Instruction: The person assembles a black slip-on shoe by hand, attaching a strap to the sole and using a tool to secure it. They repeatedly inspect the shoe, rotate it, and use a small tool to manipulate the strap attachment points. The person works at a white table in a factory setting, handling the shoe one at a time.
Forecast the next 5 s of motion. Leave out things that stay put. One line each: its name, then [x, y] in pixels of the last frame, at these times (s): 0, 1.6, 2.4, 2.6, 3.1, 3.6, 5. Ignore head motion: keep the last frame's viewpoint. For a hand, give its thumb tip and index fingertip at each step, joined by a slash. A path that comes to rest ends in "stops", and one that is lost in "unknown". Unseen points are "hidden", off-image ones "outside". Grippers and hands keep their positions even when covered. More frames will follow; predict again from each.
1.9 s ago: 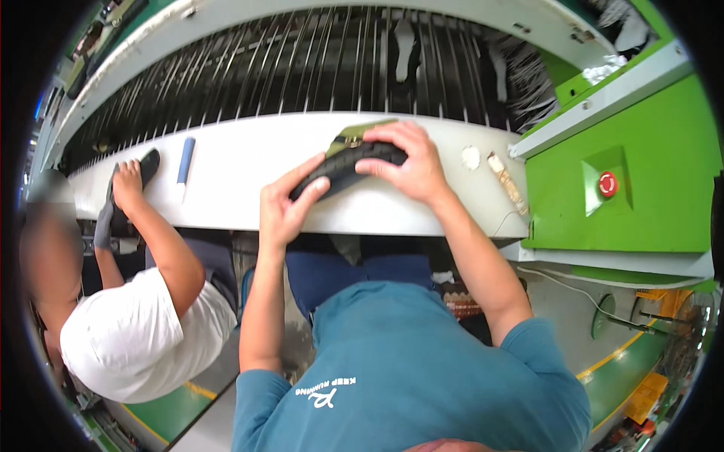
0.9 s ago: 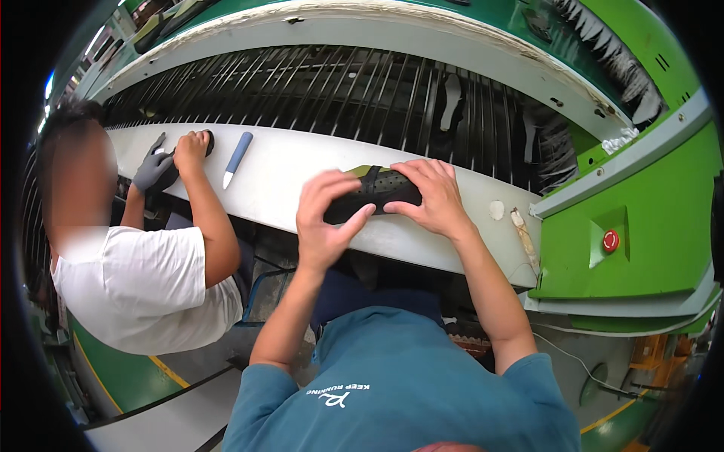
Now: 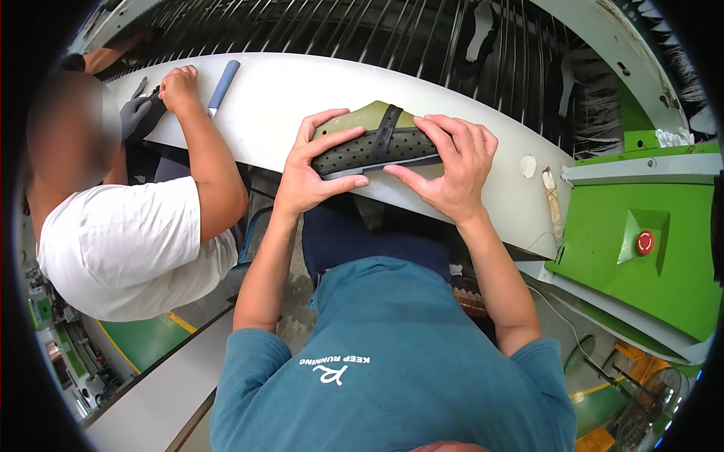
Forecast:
black perforated slip-on shoe with buckle strap on green last: [373, 144] [388, 92] [398, 104] [415, 113] [402, 145] [309, 225] [343, 212]
left hand: [363, 184]/[361, 131] [360, 28]/[368, 46] [318, 53]/[342, 62] [325, 99]/[346, 100] [404, 220]/[324, 107] [288, 310]/[292, 146] [327, 275]/[333, 125]
right hand: [391, 167]/[420, 121] [406, 106]/[425, 89] [464, 73]/[452, 71] [519, 69]/[484, 66] [324, 155]/[321, 104] [260, 275]/[268, 207] [309, 245]/[294, 195]

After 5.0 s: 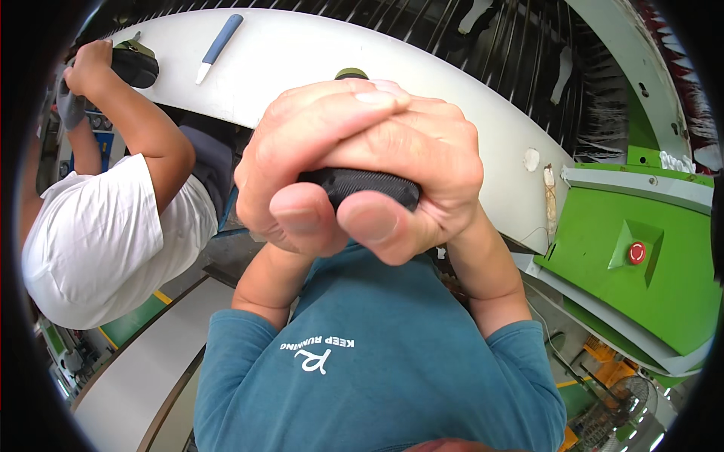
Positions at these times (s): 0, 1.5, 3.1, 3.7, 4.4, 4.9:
black shoe upper on last with grey underside: [560, 77] [560, 77] [488, 87] [522, 94] [442, 94] [423, 96]
black shoe sole: hidden hidden hidden [447, 49] [521, 100] [554, 164]
right hand: [332, 222]/[308, 157] outside unknown

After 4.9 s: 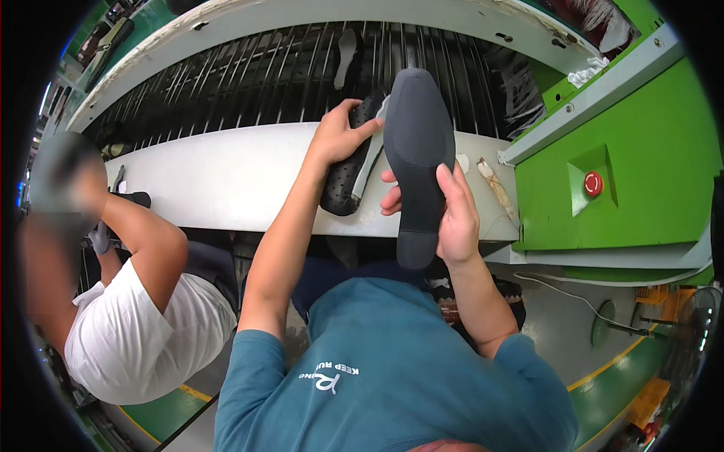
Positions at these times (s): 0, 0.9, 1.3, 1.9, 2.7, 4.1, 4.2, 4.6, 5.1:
black shoe upper on last with grey underside: [354, 158] [326, 182] [335, 180] [345, 177] [367, 174] [356, 162] [350, 164] [362, 168] [358, 160]
black shoe sole: [419, 164] [393, 205] [416, 178] [404, 183] stops
tape-wrapped pointed tool with wire: [497, 188] [497, 188] [497, 188] [491, 175] [507, 178] [378, 65] [391, 71] [406, 73] [342, 29]
left hand: [380, 125]/[357, 102] [329, 162]/[339, 130] [341, 159]/[345, 129] [353, 161]/[355, 128] [387, 171]/[382, 134] [360, 131]/[359, 104] [358, 131]/[358, 104] [369, 138]/[368, 107] [366, 127]/[361, 98]
right hand: [446, 167]/[411, 152] [412, 212]/[386, 191] [424, 160]/[415, 145] [485, 179]/[493, 164] [700, 288]/[582, 259] [541, 12]/[413, 87] outside/[452, 80] outside/[454, 75] outside/[397, 62]

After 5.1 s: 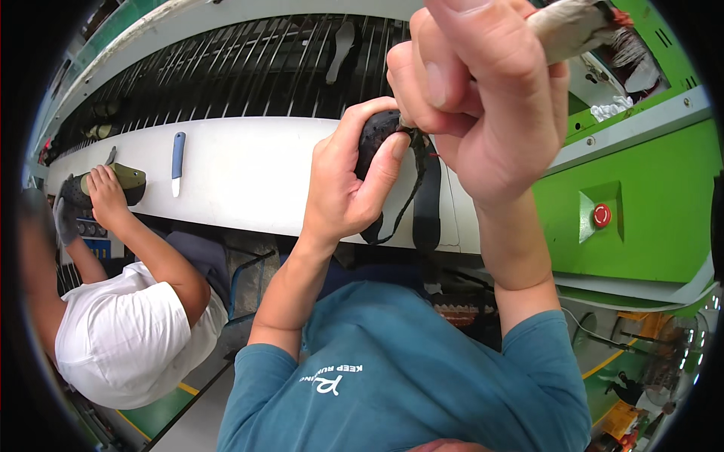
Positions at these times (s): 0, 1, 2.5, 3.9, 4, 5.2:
black shoe upper on last with grey underside: [389, 172] [400, 179] [391, 179] [373, 181] [375, 184] [383, 193]
black shoe sole: [428, 198] [428, 198] [428, 198] [428, 198] [428, 198] [448, 200]
tape-wrapped pointed tool with wire: [503, 62] [515, 79] [515, 76] [544, 154] hidden hidden
left hand: [403, 139]/[402, 106] [414, 157]/[418, 123] [400, 145]/[391, 105] [369, 138]/[373, 109] [371, 141]/[374, 113] [399, 165]/[394, 131]
right hand: [504, 5]/[491, 93] [521, 2]/[529, 82] [501, 5]/[493, 79] [527, 149]/[517, 144] [504, 162]/[506, 154] [478, 178]/[468, 188]

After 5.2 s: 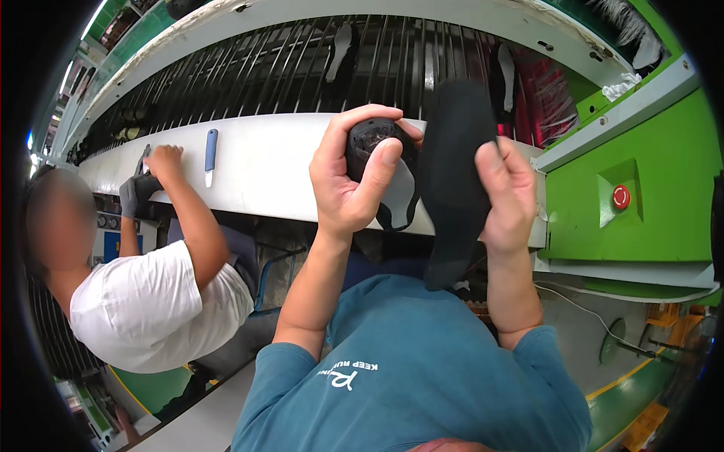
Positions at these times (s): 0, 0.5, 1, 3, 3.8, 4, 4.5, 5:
black shoe upper on last with grey underside: [382, 169] [377, 143] [378, 153] [387, 185] [383, 186] [392, 179] [401, 182] [403, 179]
black shoe sole: [455, 181] [401, 211] [405, 211] [409, 215] [404, 228] [402, 233] [416, 230] [413, 225]
left hand: [396, 142]/[390, 111] [418, 166]/[400, 114] [411, 159]/[405, 117] [380, 173]/[408, 136] [403, 180]/[419, 149] [410, 170]/[423, 149] [434, 158]/[434, 148] [428, 152]/[429, 138]
right hand: [477, 153]/[470, 164] [421, 190]/[427, 207] [430, 180]/[434, 194] [416, 194]/[418, 206] [420, 202]/[423, 210] [433, 194]/[435, 200] [456, 177]/[458, 196] [449, 175]/[444, 183]

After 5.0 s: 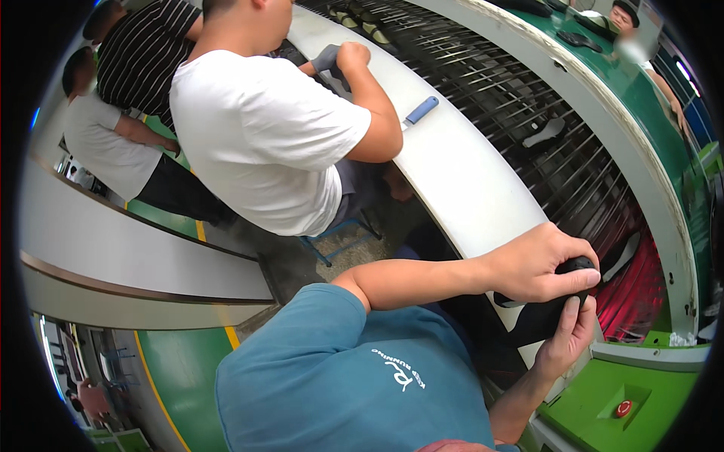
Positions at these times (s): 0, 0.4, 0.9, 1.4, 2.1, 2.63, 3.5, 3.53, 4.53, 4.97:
black shoe upper on last with grey underside: [560, 280] [542, 268] [549, 253] [551, 258] [533, 254] [514, 251] [524, 282] [526, 283] [505, 239] [523, 249]
black shoe sole: [546, 313] [559, 284] [568, 263] [572, 267] [532, 274] [511, 271] [522, 309] [522, 311] [512, 246] [533, 287]
left hand: [590, 281]/[592, 272] [583, 209]/[599, 245] [572, 180]/[588, 220] [587, 197]/[591, 232] [541, 238]/[550, 224] [516, 249]/[525, 234] [545, 293]/[553, 278] [547, 294]/[554, 280] [487, 197]/[495, 205] [534, 229]/[521, 194]
right hand: [574, 301]/[565, 303] [574, 262]/[573, 264] [579, 224]/[577, 241] [584, 231]/[581, 248] [540, 271]/[543, 272] [516, 267]/[523, 272] [546, 289]/[550, 307] [548, 291]/[551, 308] [534, 298]/[548, 273] [559, 257]/[575, 254]

